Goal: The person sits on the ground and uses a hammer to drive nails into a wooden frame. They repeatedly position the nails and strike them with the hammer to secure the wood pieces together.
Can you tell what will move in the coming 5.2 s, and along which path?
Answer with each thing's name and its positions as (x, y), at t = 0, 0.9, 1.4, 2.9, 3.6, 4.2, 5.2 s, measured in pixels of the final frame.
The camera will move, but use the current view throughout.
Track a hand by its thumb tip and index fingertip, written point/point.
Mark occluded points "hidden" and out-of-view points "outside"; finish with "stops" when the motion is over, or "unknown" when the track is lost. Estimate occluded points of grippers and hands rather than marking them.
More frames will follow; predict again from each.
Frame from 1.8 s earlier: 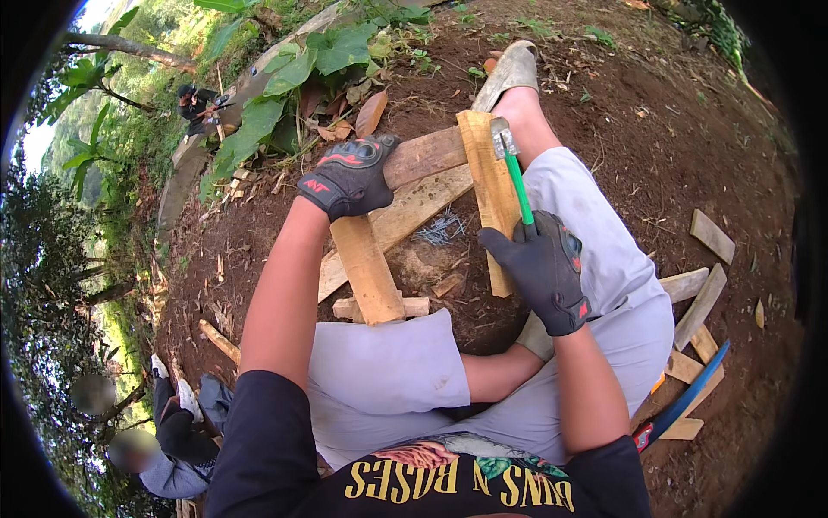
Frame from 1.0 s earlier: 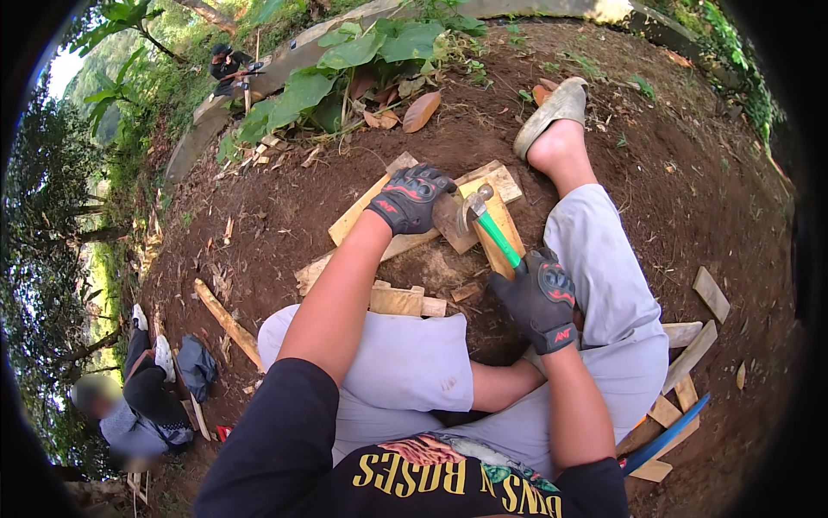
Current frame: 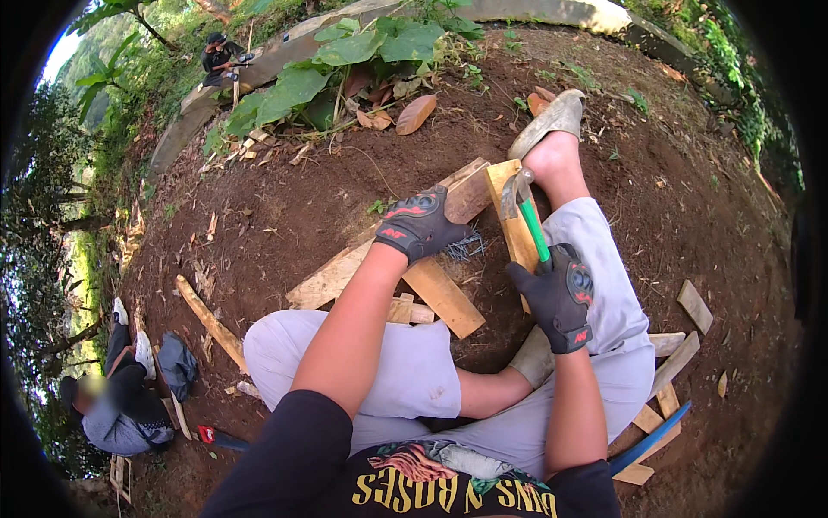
green-handled claw hammer: (534, 231) (564, 271) (528, 235) (480, 253) (485, 249) (513, 252) (507, 254)
light yellow wooden plank: (516, 233) (540, 248) (514, 220) (489, 228) (492, 221) (512, 227) (505, 226)
L-shaped frame of dark and light planks: (440, 216) (457, 206) (439, 222) (431, 221) (439, 221) stops
left hand: (469, 228)/(437, 198) (463, 213)/(462, 192) (454, 228)/(446, 190) (459, 229)/(464, 181) (465, 226)/(475, 195) (478, 219)/(473, 174) (470, 179)/(470, 168)
right hand: (514, 269)/(541, 270) (547, 315)/(576, 306) (520, 268)/(541, 262) (503, 272)/(514, 265) (499, 269)/(514, 254) (510, 270)/(530, 255) (518, 271)/(534, 263)

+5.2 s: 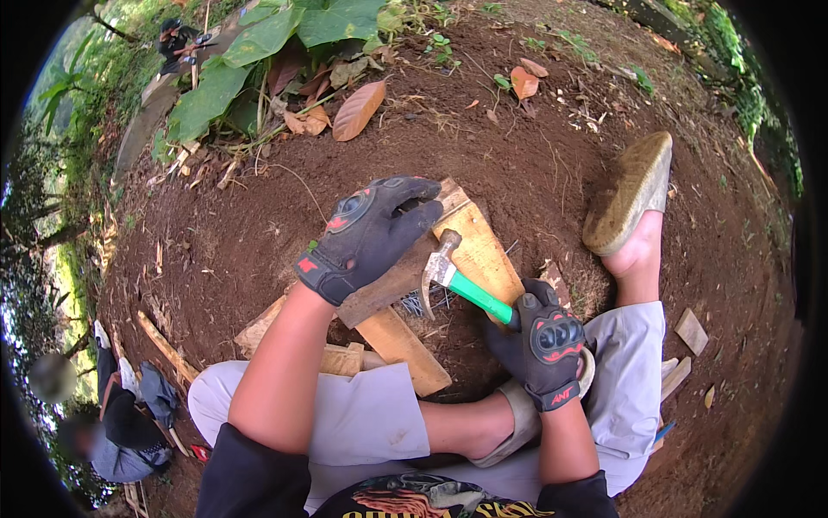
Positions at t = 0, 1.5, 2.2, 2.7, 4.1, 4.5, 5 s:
green-handled claw hammer: (484, 299) (466, 297) (455, 297) (462, 296) (498, 291) (493, 291) (473, 294)
left hand: (432, 213)/(434, 190) (401, 223)/(423, 200) (403, 228)/(422, 200) (406, 226)/(427, 201) (450, 218)/(457, 210) (453, 222)/(459, 209) (437, 217)/(438, 206)
right hand: (497, 321)/(518, 311) (500, 325)/(506, 308) (495, 326)/(501, 311) (505, 315)/(509, 315) (504, 316)/(526, 312) (502, 319)/(527, 312) (497, 320)/(516, 313)

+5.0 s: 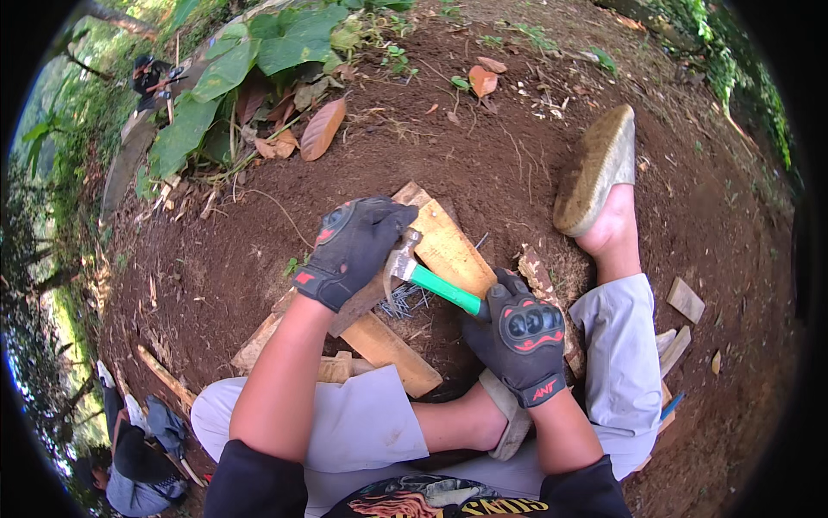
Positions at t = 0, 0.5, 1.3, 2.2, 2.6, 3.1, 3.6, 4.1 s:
green-handled claw hammer: (449, 291) (434, 295) (430, 292) (431, 275) (502, 292) (481, 276) (491, 272) (486, 271)
light yellow wooden plank: (454, 254) (445, 257) (442, 258) (433, 239) (466, 261) stops
L-shaped frame of dark and light planks: (373, 278) (361, 271) (357, 272) (356, 269) (380, 274) (388, 268) stops
left hand: (402, 221)/(404, 211) (384, 219)/(382, 208) (380, 220)/(381, 208) (392, 199)/(378, 213) (417, 210)/(403, 215) (431, 211)/(414, 212) stops
right hand: (476, 313)/(493, 304) (477, 316)/(480, 302) (473, 319)/(477, 294) (458, 309)/(482, 281) (507, 331)/(520, 326) (485, 321)/(496, 313) stops

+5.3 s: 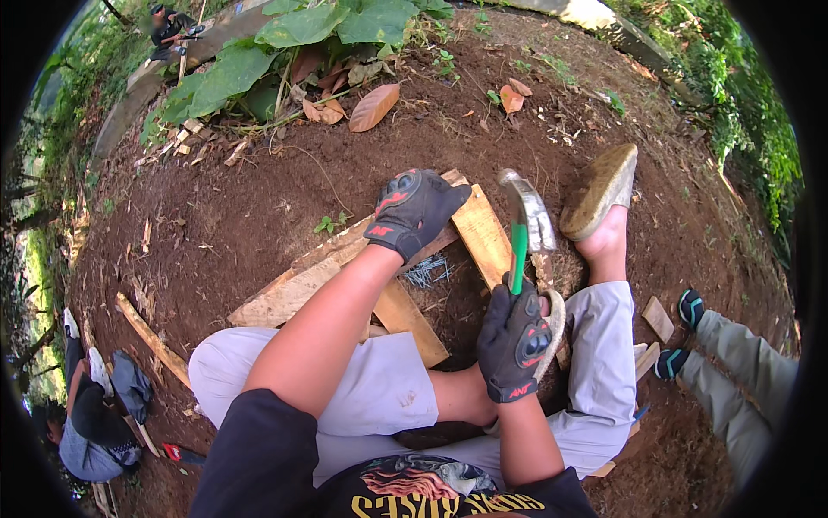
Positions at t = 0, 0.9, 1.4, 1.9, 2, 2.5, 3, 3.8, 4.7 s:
green-handled claw hammer: (519, 256) (583, 317) (577, 324) (579, 322) (576, 321) (582, 324) (585, 318) (586, 322) (575, 309)
L-shaped frame of dark and light planks: (422, 246) (412, 247) (412, 241) (400, 246) (400, 246) (400, 246) (409, 233) (403, 231) (400, 217)
left hand: (469, 194)/(446, 196) (448, 189)/(442, 187) (443, 229)/(427, 190) (503, 279)/(523, 250) (503, 276)/(521, 245) (516, 284)/(527, 248) (440, 247)/(418, 173) (436, 223)/(422, 169) (423, 222)/(407, 160)
right hand: (499, 290)/(507, 286) (568, 347)/(564, 344) (562, 356)/(550, 353) (563, 347)/(548, 348) (561, 345)/(547, 346) (565, 346)/(552, 348) (569, 343)/(553, 345) (568, 343)/(554, 345) (559, 335)/(542, 339)

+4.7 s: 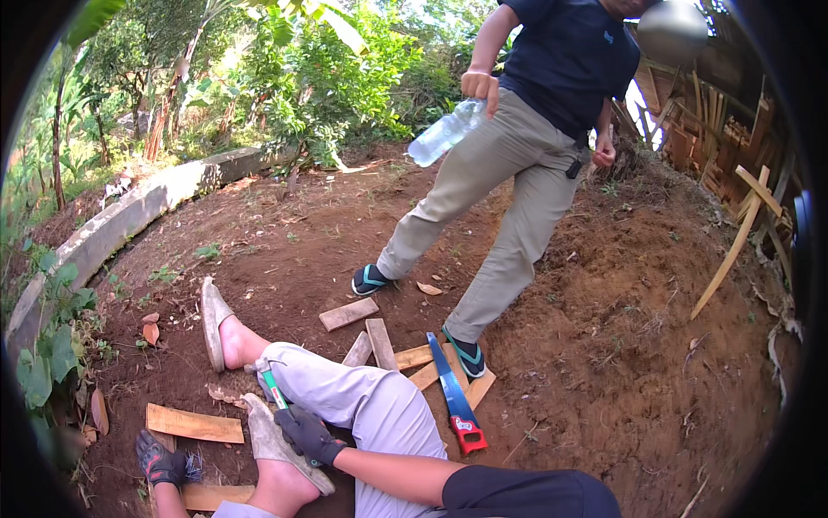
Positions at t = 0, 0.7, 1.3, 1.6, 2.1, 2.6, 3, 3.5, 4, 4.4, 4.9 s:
green-handled claw hammer: (274, 391) (281, 395) (263, 398) (248, 452) (252, 474) stops
left hand: (180, 454)/(138, 430) (181, 455)/(139, 432) (184, 447)/(145, 429) (191, 444)/(149, 431) (185, 438)/(149, 420) (178, 437)/(152, 420) (176, 446)/(149, 423) (166, 447)/(144, 428) (179, 432)/(152, 430) (176, 435)/(154, 426) (181, 455)/(179, 424)
right hand: (275, 413)/(283, 425) (277, 416)/(284, 425) (278, 418)/(284, 419) (285, 458)/(285, 449) (236, 448)/(230, 421) (227, 444)/(205, 403) (224, 440)/(203, 399) (224, 441)/(204, 400) (226, 440)/(206, 401) (227, 436)/(206, 396) (240, 452)/(222, 410)

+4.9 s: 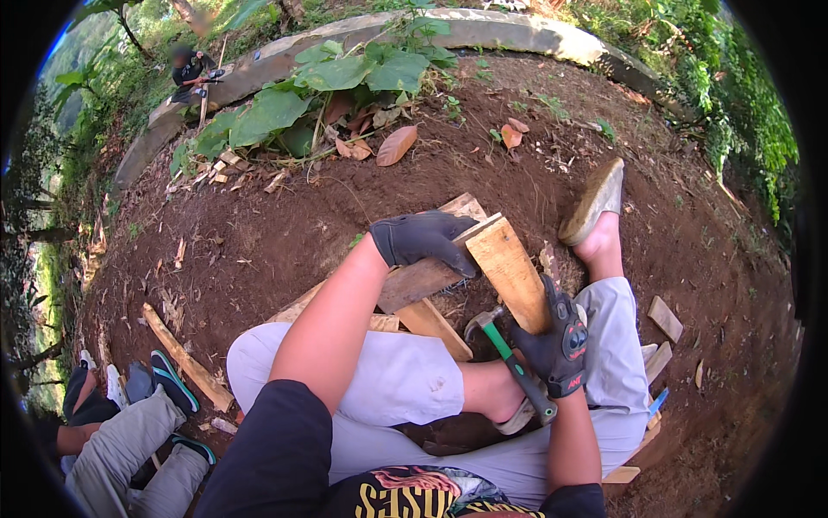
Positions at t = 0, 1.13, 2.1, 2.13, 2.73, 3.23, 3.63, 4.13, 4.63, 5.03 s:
light yellow wooden plank: (511, 275) (490, 270) (486, 290) (488, 289) (495, 274) (498, 267) stops
left hand: (469, 273)/(494, 244) (447, 244)/(477, 221) (450, 234)/(474, 194) (452, 236)/(475, 193) (447, 241)/(467, 219) (448, 236)/(460, 216) (451, 221)/(445, 165) stops
right hand: (512, 323)/(545, 279) (500, 319)/(531, 274) (507, 336)/(528, 300) (506, 335)/(527, 300) (504, 321)/(535, 291) (506, 322)/(538, 282) stops

